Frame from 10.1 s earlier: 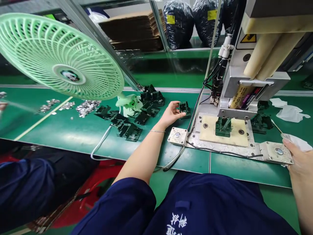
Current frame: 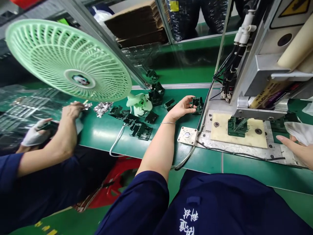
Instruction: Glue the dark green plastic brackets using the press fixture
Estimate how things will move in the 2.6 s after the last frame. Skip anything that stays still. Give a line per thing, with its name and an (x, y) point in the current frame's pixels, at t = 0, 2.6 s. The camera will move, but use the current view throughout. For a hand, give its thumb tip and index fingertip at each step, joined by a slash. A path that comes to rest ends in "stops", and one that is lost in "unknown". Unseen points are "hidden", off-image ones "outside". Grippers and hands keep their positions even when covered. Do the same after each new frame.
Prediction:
dark green plastic bracket: (197, 104) (240, 129)
left hand: (196, 111)/(195, 98) (247, 133)/(238, 120)

